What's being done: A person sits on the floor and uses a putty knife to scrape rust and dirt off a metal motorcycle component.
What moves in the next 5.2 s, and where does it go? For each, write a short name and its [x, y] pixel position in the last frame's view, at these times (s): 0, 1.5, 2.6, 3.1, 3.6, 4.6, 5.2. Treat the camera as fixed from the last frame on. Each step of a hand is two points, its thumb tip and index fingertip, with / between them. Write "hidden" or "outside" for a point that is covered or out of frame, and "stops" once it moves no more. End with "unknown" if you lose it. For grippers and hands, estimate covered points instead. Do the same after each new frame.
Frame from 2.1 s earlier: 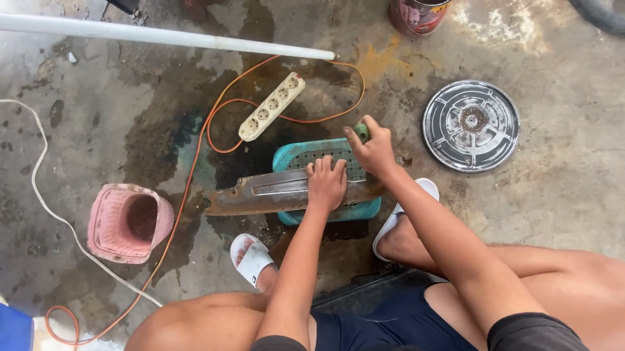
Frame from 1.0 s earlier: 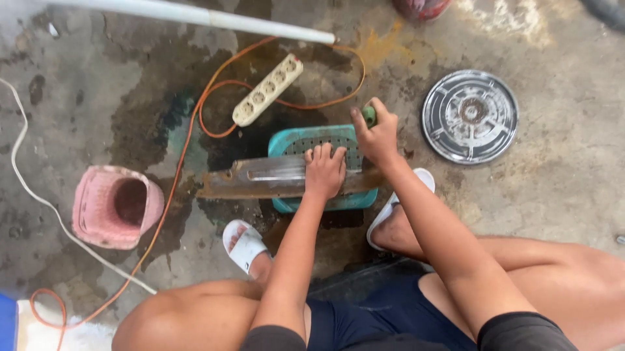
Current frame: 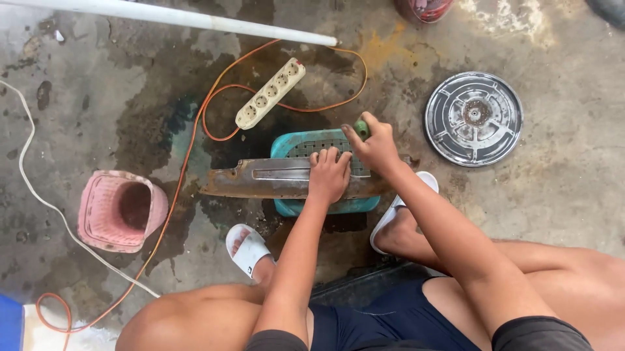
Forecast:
green-handled putty knife: [362, 137] [356, 147] [354, 140] [359, 140] [370, 140] [371, 145] [463, 138]
right hand: [344, 128]/[359, 135] [344, 148]/[360, 144] [343, 141]/[360, 141] [344, 139]/[361, 137] [352, 136]/[366, 137] [352, 144]/[367, 143] [501, 108]/[508, 95]

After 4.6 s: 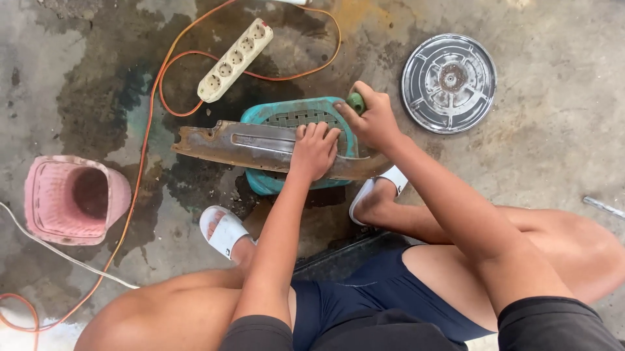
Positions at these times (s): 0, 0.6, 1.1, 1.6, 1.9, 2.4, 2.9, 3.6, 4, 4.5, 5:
rusty metal chain guard: [276, 149] [280, 142] [272, 163] [284, 134] [278, 146] [267, 132] [282, 148] [289, 177] [279, 172] stops
green-handled putty knife: [354, 110] [451, 97] [506, 122] [506, 125] [509, 127] [510, 125] [503, 126] [429, 135] [426, 127] [425, 124] [420, 107]
left hand: [337, 139]/[336, 130] [342, 139]/[337, 122] [307, 167]/[315, 154] [304, 121]/[310, 110] [305, 139]/[306, 131] [284, 130]/[286, 117] [290, 145]/[297, 135] [307, 157]/[306, 131] [309, 158]/[334, 134] [318, 155]/[343, 132] [317, 158]/[342, 133]
right hand: [333, 110]/[350, 109] [493, 62]/[500, 47] [567, 93]/[566, 85] [570, 94]/[569, 86] [578, 96]/[576, 89] [579, 94]/[578, 87] [571, 92]/[565, 89] [452, 102]/[450, 106] [467, 92]/[465, 95] stops

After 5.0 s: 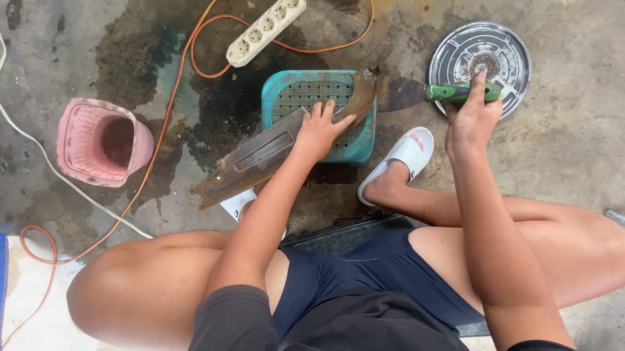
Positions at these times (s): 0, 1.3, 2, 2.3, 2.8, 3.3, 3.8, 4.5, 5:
rusty metal chain guard: [281, 144] [283, 144] [275, 127] [279, 127] [276, 130] [274, 132] [271, 133] [277, 135] [277, 138]
green-handled putty knife: [433, 93] [373, 104] [386, 115] [362, 128] [339, 133] [343, 136] [425, 95] [428, 92] [431, 91]
left hand: [323, 139]/[350, 115] [287, 136]/[273, 125] [280, 126]/[288, 112] [280, 125]/[285, 112] [300, 134]/[300, 112] [319, 120]/[322, 110] [317, 122]/[322, 109] [315, 118]/[318, 111] [316, 121]/[320, 116]
right hand: [487, 74]/[485, 83] [374, 113]/[380, 101] [389, 115]/[397, 103] [361, 138]/[367, 120] [338, 145]/[342, 132] [342, 146]/[343, 135] [462, 62]/[456, 67] [443, 56]/[443, 65] [457, 54]/[455, 62]

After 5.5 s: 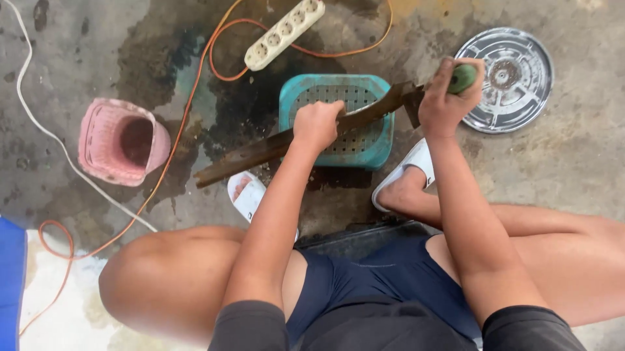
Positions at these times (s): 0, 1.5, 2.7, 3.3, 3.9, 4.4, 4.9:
rusty metal chain guard: [291, 139] [286, 153] [280, 144] [284, 147] stops
green-handled putty knife: [439, 93] [471, 105] [425, 117] stops
left hand: [330, 122]/[335, 115] [323, 135]/[333, 131] [330, 122]/[330, 127] [336, 125]/[334, 128] stops
right hand: [446, 61]/[451, 68] [534, 65]/[523, 77] [471, 85]/[462, 95] [457, 74]/[453, 83] [467, 84]/[460, 94] [461, 75]/[456, 81] [442, 76]/[438, 85]

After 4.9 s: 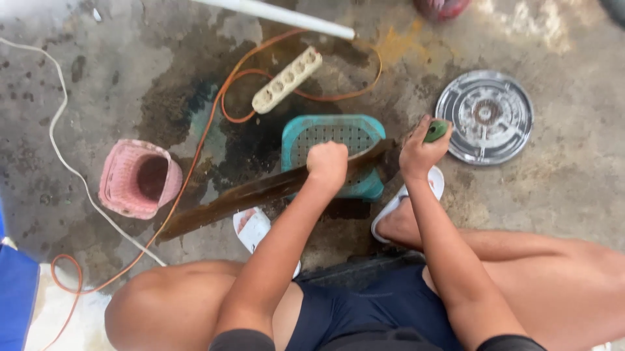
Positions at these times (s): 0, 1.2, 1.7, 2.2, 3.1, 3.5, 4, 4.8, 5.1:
rusty metal chain guard: [286, 182] [281, 185] [283, 185] [285, 186] [286, 186] [285, 189] [285, 190] [290, 185] [290, 194]
right hand: [426, 115]/[424, 124] [426, 105]/[421, 113] [430, 106]/[426, 115] [423, 112]/[418, 123] [403, 119]/[404, 129] [420, 116]/[417, 125] [431, 108]/[428, 120] [421, 114]/[425, 127] [420, 118]/[425, 126]

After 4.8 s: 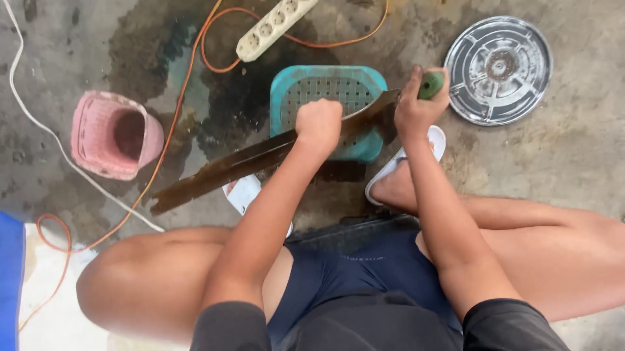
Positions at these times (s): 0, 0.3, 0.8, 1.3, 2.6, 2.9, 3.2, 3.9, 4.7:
rusty metal chain guard: [275, 150] [276, 160] [269, 162] [263, 165] [278, 149] [283, 150] [285, 153] [291, 160] [291, 158]
green-handled putty knife: [408, 102] [414, 105] [456, 98] [443, 97] [400, 96] [396, 106] [394, 146] [396, 133] [390, 130]
left hand: [326, 121]/[325, 124] [324, 128]/[324, 130] [324, 131]/[324, 133] [305, 155]/[312, 143] [326, 137]/[325, 98] [367, 130]/[366, 100] [375, 133]/[373, 105] [379, 129]/[375, 104] [381, 127]/[377, 101]
right hand: [422, 69]/[425, 84] [419, 74]/[424, 83] [503, 50]/[493, 68] [500, 60]/[493, 64] [411, 86]/[417, 92] [397, 115]/[405, 104] [391, 168]/[404, 145] [393, 152]/[398, 122] [383, 153]/[397, 127]

